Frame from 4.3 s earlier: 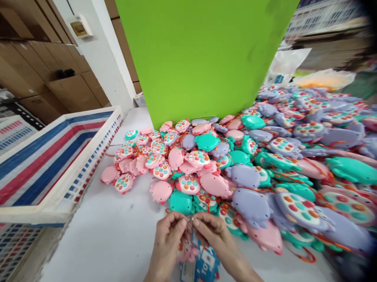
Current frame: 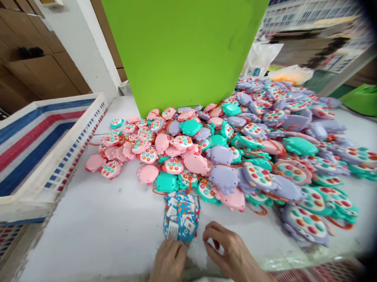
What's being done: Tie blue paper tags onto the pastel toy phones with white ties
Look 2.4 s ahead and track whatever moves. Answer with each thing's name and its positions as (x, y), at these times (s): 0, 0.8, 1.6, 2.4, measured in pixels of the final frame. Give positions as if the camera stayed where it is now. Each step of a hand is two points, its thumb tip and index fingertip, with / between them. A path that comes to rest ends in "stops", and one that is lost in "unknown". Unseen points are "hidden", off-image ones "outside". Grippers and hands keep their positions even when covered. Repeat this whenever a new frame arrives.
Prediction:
blue paper tag: (173, 232) (173, 232) hidden (180, 211)
thin white tie: hidden (198, 240) (222, 220) (187, 208)
left hand: (179, 254)/(187, 255) (202, 240)/(206, 254) (187, 234)/(188, 217) (181, 217)/(182, 219)

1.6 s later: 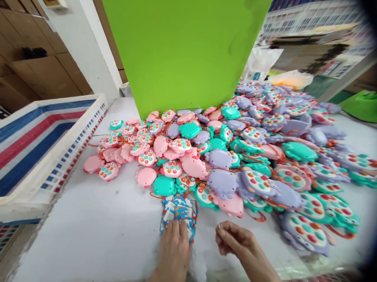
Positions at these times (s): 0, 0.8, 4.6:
thin white tie: (220, 226) (184, 213) hidden
left hand: (184, 240)/(185, 222) (178, 222)/(179, 224) (189, 212)/(188, 214)
right hand: (218, 229)/(219, 241) (182, 215)/(190, 227) unknown

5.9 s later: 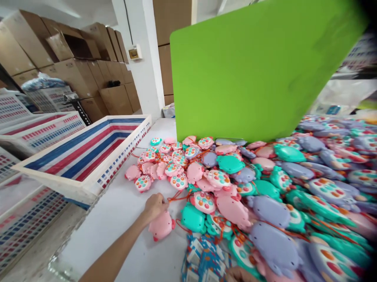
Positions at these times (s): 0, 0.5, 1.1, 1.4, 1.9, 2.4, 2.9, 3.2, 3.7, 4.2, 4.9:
pink toy phone: (161, 226) (162, 224) (171, 228) (173, 228) (184, 236) (185, 232) (208, 236) (205, 243) (185, 223) (181, 224) hidden
blue paper tag: hidden (195, 252) (180, 234) (182, 234) (195, 248) (199, 242) (212, 238) (217, 245) (211, 249) (211, 253) (211, 253)
thin white tie: hidden hidden (179, 213) (180, 212) hidden hidden hidden (222, 226) (220, 228) (220, 229) (216, 234)
left hand: (168, 203)/(164, 204) (169, 204)/(168, 210) (178, 212)/(179, 216) (181, 212)/(180, 217) (192, 220)/(189, 227) (191, 215)/(187, 223) (210, 224)/(204, 231) (214, 214)/(209, 224) (219, 228)/(219, 233) (219, 228)/(223, 236) (215, 230)/(216, 241)

